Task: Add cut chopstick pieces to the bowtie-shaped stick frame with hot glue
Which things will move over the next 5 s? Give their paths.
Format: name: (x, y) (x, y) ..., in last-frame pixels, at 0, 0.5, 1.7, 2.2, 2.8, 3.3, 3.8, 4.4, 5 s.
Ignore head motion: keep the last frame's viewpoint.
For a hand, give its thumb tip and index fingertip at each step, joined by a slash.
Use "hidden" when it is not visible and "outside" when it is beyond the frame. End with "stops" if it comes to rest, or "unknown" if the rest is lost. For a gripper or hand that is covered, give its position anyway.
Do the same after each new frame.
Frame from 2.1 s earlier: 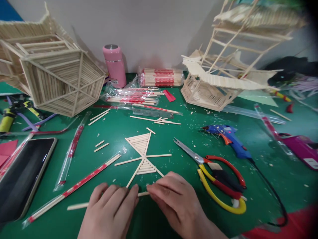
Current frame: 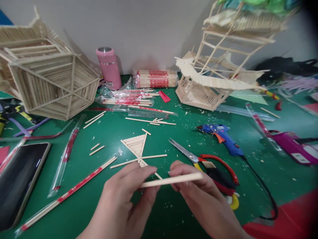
wooden chopstick: (147, 185) (167, 201) (157, 210) (108, 193) (109, 186) (110, 186) (110, 186) (111, 182) (112, 182)
left hand: (150, 182)/(159, 173) (161, 189)/(169, 200) (167, 211)/(166, 217) (122, 192)/(127, 185) (123, 184)/(127, 179) (123, 187)/(128, 179) (123, 186)/(130, 178) (124, 182)/(130, 177) (125, 184)/(130, 177)
right hand: (182, 178)/(173, 175) (176, 192)/(171, 196) (214, 176)/(208, 161) (158, 179)/(150, 170) (157, 176)/(152, 169) (158, 174)/(153, 171) stops

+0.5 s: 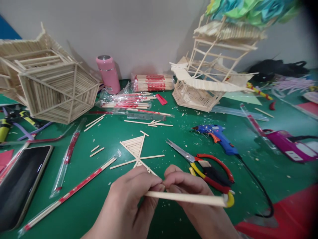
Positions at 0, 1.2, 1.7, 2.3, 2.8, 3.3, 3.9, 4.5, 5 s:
wooden chopstick: (161, 195) (155, 208) (108, 192) (109, 185) (110, 185) (110, 185) (111, 182) stops
left hand: (156, 184)/(164, 194) (165, 209)/(164, 214) (122, 191)/(126, 185) (123, 183)/(126, 179) (122, 186)/(128, 179) (122, 185)/(129, 178) (123, 182)/(129, 177) (125, 184)/(129, 177) (124, 181)/(130, 177)
right hand: (170, 187)/(165, 190) (206, 172)/(200, 158) (155, 177)/(148, 170) (155, 175)/(151, 168) (155, 173)/(151, 171) stops

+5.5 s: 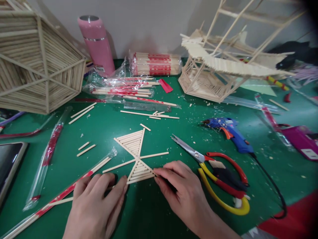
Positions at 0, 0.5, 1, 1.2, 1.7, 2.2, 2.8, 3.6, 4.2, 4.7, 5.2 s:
wooden chopstick: (102, 190) (103, 187) (103, 187) (103, 187) (103, 187) (104, 186) (104, 185) (104, 185) (93, 194) (73, 220) (121, 199)
left hand: (120, 190)/(127, 181) (118, 190)/(126, 181) (119, 189)/(127, 180) (118, 189)/(128, 180) (119, 189)/(127, 180) (120, 187)/(129, 179) (119, 187)/(129, 180) (118, 187)/(129, 180) (106, 199)/(116, 187) unknown
right hand: (160, 177)/(153, 173) (160, 180)/(153, 175) (160, 180)/(153, 176) (159, 180)/(153, 176) (159, 179)/(153, 176) (160, 179)/(153, 175) (160, 178)/(153, 175) (160, 178)/(152, 176) (205, 179)/(205, 175) (227, 186)/(218, 160) (221, 183)/(216, 162)

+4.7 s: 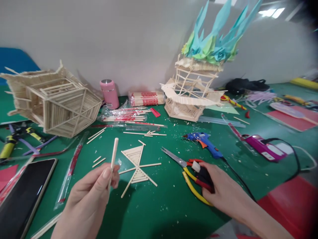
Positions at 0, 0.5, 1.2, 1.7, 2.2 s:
wooden chopstick: (110, 176) (129, 171) (147, 181) (147, 183) (151, 183)
scissors with red and yellow handles: (192, 171) (190, 169) (160, 188) stops
left hand: (113, 168)/(115, 178) (133, 163)/(136, 164) (149, 180)/(152, 175) (150, 181)/(152, 175) (156, 182)/(158, 176)
right hand: (205, 184)/(197, 165) (197, 179)/(192, 164) (179, 186)/(168, 174) (182, 185)/(169, 176) (168, 202)/(161, 186)

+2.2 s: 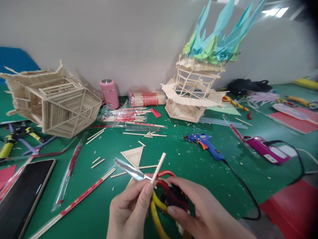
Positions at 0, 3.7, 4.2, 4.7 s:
wooden chopstick: (151, 186) (139, 180) (139, 183) (143, 187)
scissors with red and yellow handles: (160, 190) hidden hidden (171, 200)
left hand: (155, 185)/(157, 179) (138, 182)/(147, 178) (141, 182)/(152, 188) (141, 189)/(152, 184)

